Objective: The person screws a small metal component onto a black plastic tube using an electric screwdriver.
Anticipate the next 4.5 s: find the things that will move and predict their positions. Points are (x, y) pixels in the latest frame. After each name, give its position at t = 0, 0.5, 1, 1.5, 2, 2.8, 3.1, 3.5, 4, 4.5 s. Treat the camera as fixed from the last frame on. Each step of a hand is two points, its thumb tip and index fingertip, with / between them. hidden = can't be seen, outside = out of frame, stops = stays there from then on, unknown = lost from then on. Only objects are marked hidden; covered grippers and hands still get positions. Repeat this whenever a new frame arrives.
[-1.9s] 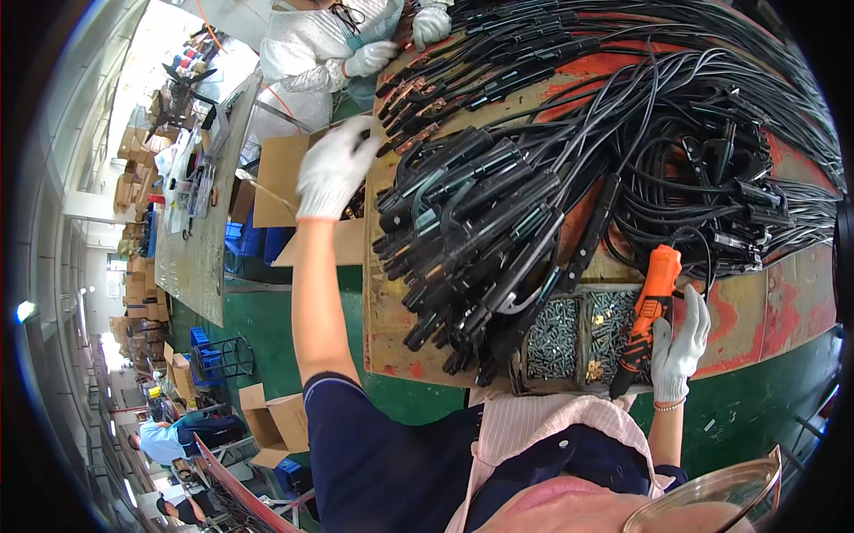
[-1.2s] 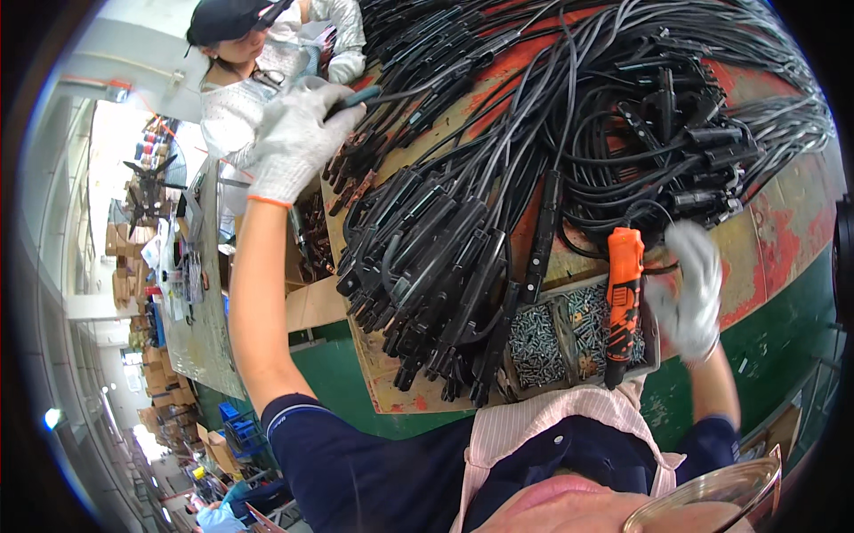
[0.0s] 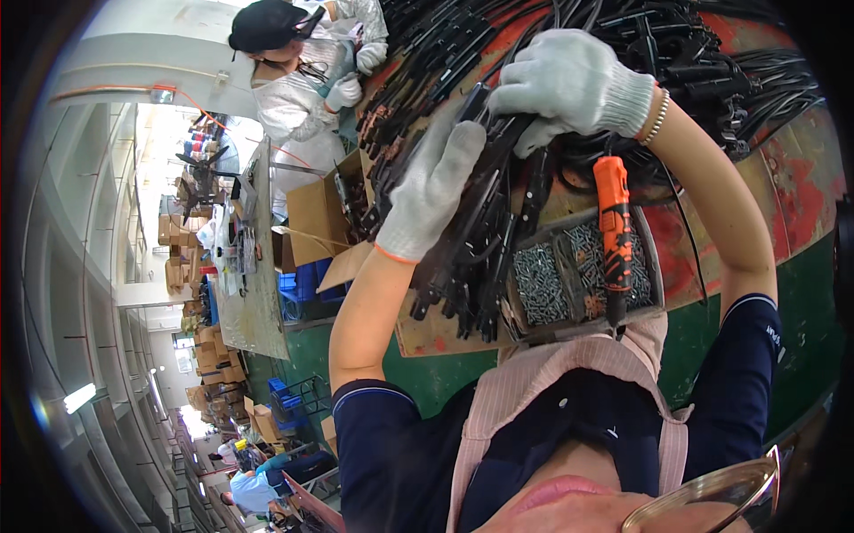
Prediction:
orange and black electric screwdriver: (614, 233) (614, 233) (614, 233) (614, 233) (630, 221) (627, 281) (642, 273) (650, 287) (689, 227) (658, 259)
black plastic tube handle with cable: (500, 133) (603, 208) (601, 213) (560, 198) (560, 206) hidden hidden hidden (559, 199) (556, 206)
left hand: (468, 119)/(484, 101) (590, 186)/(582, 174) (588, 183)/(590, 155) (582, 224)/(572, 198) (574, 219)/(577, 211) (568, 208)/(575, 211) (567, 210)/(574, 211) (545, 198)/(568, 207) (507, 204)/(577, 206) (510, 206)/(573, 228)
right hand: (538, 149)/(507, 102) (618, 104)/(608, 108) (609, 100)/(609, 116) (563, 111)/(564, 101) (621, 238)/(646, 189) (622, 270)/(619, 262) (623, 263)/(626, 264) (676, 280)/(682, 225) (723, 194)/(720, 180) (693, 238)/(698, 205)

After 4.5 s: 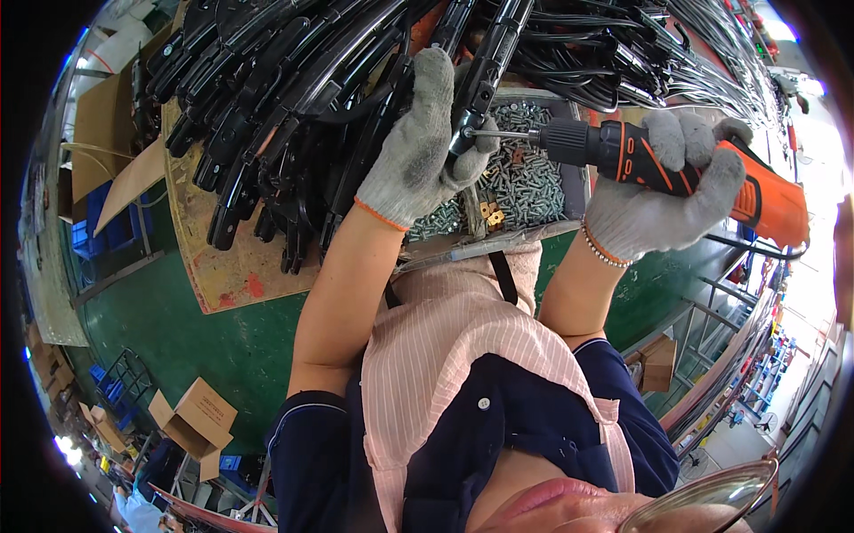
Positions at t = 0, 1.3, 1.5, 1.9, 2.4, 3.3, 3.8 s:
orange and black electric screwdriver: (681, 171) (702, 222) (702, 226) (693, 215) (708, 222) (715, 155) (724, 140)
black plastic tube handle with cable: (487, 73) (483, 63) (481, 71) (481, 71) (485, 68) (498, 51) (497, 51)
left hand: (418, 53)/(489, 113) (503, 101)/(485, 73) (506, 110)/(476, 69) (498, 106)/(481, 76) (509, 114)/(474, 73) (518, 127)/(468, 75) (517, 127)/(475, 83)
right hand: (736, 163)/(739, 135) (700, 200)/(730, 181) (691, 195)/(721, 188) (686, 188)/(715, 179) (714, 200)/(733, 191) (740, 148)/(760, 119) (737, 122)/(765, 81)

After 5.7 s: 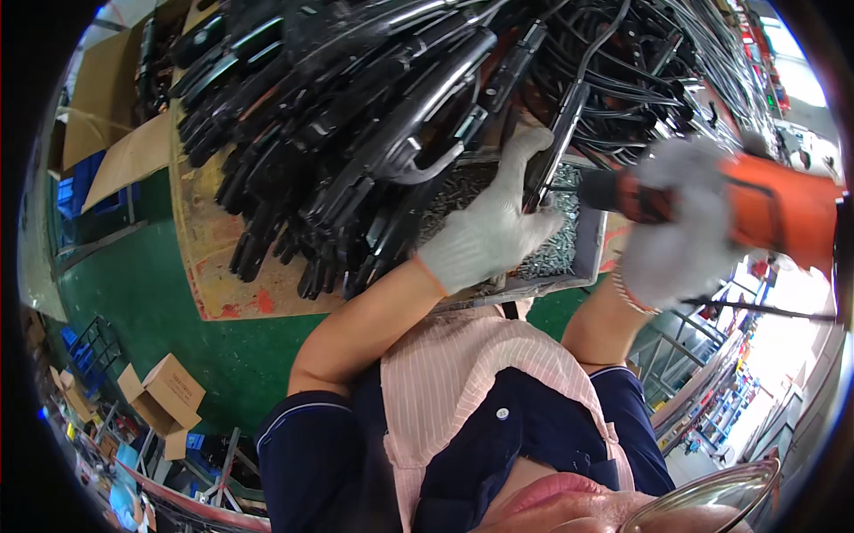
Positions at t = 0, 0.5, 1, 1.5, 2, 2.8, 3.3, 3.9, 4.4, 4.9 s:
orange and black electric screwdriver: (727, 203) (733, 257) (736, 276) (740, 298) (748, 296) (781, 212) (759, 141) (749, 134) (790, 164) (611, 196)
black plastic tube handle with cable: (559, 140) (560, 132) (577, 134) (593, 146) (585, 147) (568, 107) (551, 102) (548, 106) (554, 94) (548, 84)
left hand: (573, 221)/(546, 149) (567, 212)/(539, 150) (583, 219)/(569, 166) (603, 239)/(575, 179) (600, 236)/(567, 173) (594, 197)/(565, 145) (580, 180)/(560, 148) (578, 191)/(552, 144) (566, 178)/(544, 113) (558, 186)/(530, 100)
right hand: (682, 188)/(727, 162) (764, 262)/(740, 279) (765, 287)/(780, 262) (758, 296)/(747, 293) (764, 306)/(794, 284) (785, 215)/(798, 155) (794, 216)/(776, 115) (765, 160)/(713, 81) (752, 187)/(748, 117) (600, 209)/(630, 158)

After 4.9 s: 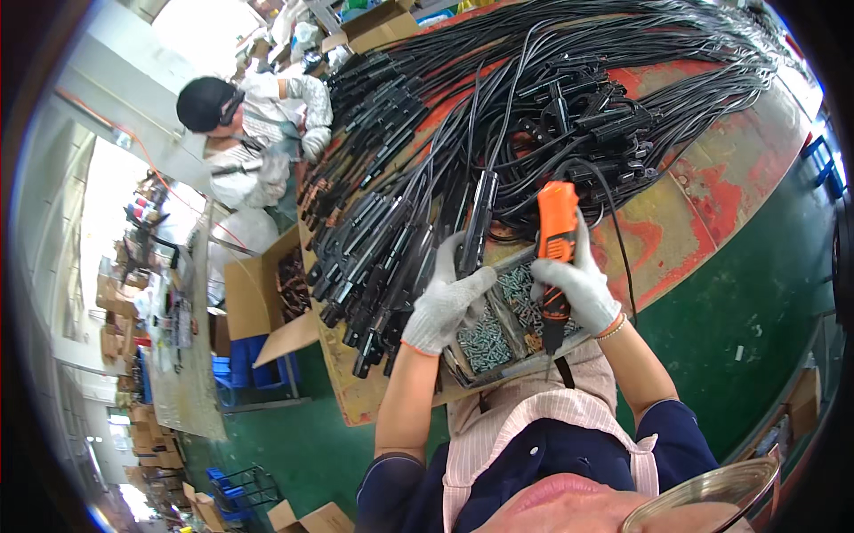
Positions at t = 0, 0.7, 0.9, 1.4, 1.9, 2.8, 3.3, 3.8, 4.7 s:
orange and black electric screwdriver: (556, 253) (539, 266) stops
black plastic tube handle with cable: (479, 220) (367, 189) (372, 188) (378, 185) (386, 183) (401, 192) (391, 194) stops
left hand: (493, 275)/(469, 239) (352, 217)/(335, 200) (367, 214)/(344, 200) (383, 207)/(363, 185) (381, 206)/(377, 186) (380, 220)/(384, 197) (335, 228)/(330, 215) (346, 240)/(345, 230) (338, 227)/(330, 229)
right hand: (542, 269)/(562, 216) (549, 304)/(559, 259) (566, 312)/(575, 272) (574, 309)/(578, 280) (580, 311)/(579, 287) (584, 310)/(580, 291) (588, 306)/(582, 289) stops

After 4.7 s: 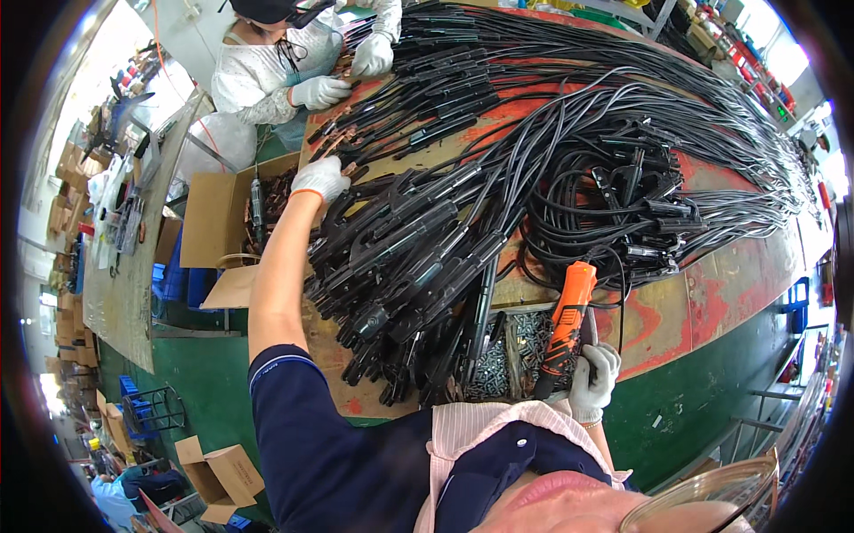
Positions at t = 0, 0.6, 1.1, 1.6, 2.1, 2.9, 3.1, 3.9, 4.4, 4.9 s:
black plastic tube handle with cable: (438, 132) (442, 127) (442, 134) (445, 129) (478, 115) (608, 139) (560, 123) (506, 233) (525, 244) (539, 245)
left hand: (348, 181)/(335, 177) (326, 135)/(315, 119) (332, 179)/(330, 173) (323, 199)/(323, 190) (330, 95)/(317, 82) (442, 134)/(432, 102) (523, 120)/(521, 91) (522, 274)/(492, 267) (539, 261)/(516, 244) (541, 238)/(531, 218)
right hand: (585, 362)/(589, 350) (582, 359)/(588, 347) (588, 361)/(592, 352) (583, 358)/(587, 348) (580, 359)/(586, 349) (600, 313)/(620, 280) (563, 143)/(560, 138) (543, 166)/(536, 164) (569, 170)/(572, 187) (569, 170)/(576, 187)

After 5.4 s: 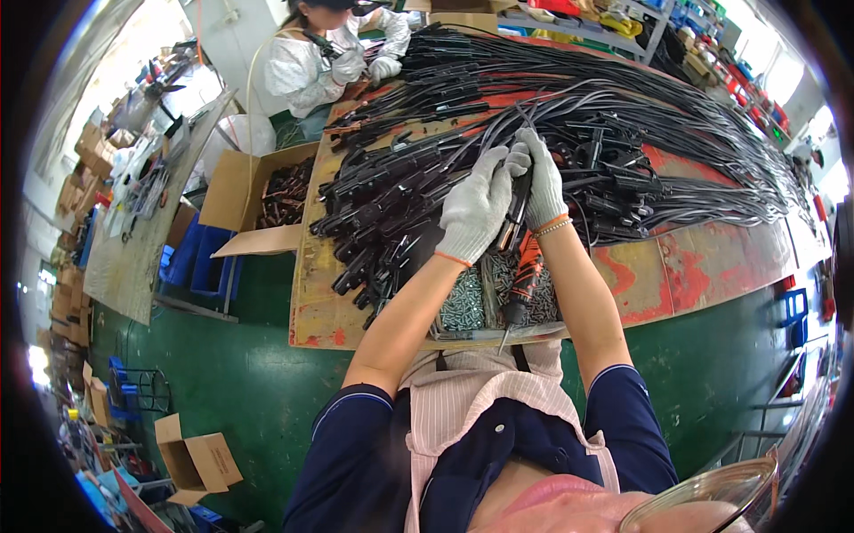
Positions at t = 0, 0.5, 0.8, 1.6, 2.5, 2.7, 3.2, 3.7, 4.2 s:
black plastic tube handle with cable: (515, 207) (501, 211) (510, 206) (486, 223) (479, 211) (481, 217) stops
left hand: (500, 171)/(496, 154) (495, 191)/(502, 175) (527, 247)/(497, 199) (499, 274)/(492, 260) (488, 258)/(483, 256) (488, 263)/(483, 259) (491, 266)/(485, 260) stops
right hand: (525, 130)/(529, 147) (512, 143)/(512, 158) (530, 156)/(521, 159) (642, 299)/(648, 285) (584, 357)/(594, 361) (569, 357)/(585, 355) (572, 349)/(587, 344) (580, 356)/(588, 348) (727, 360)/(740, 352)

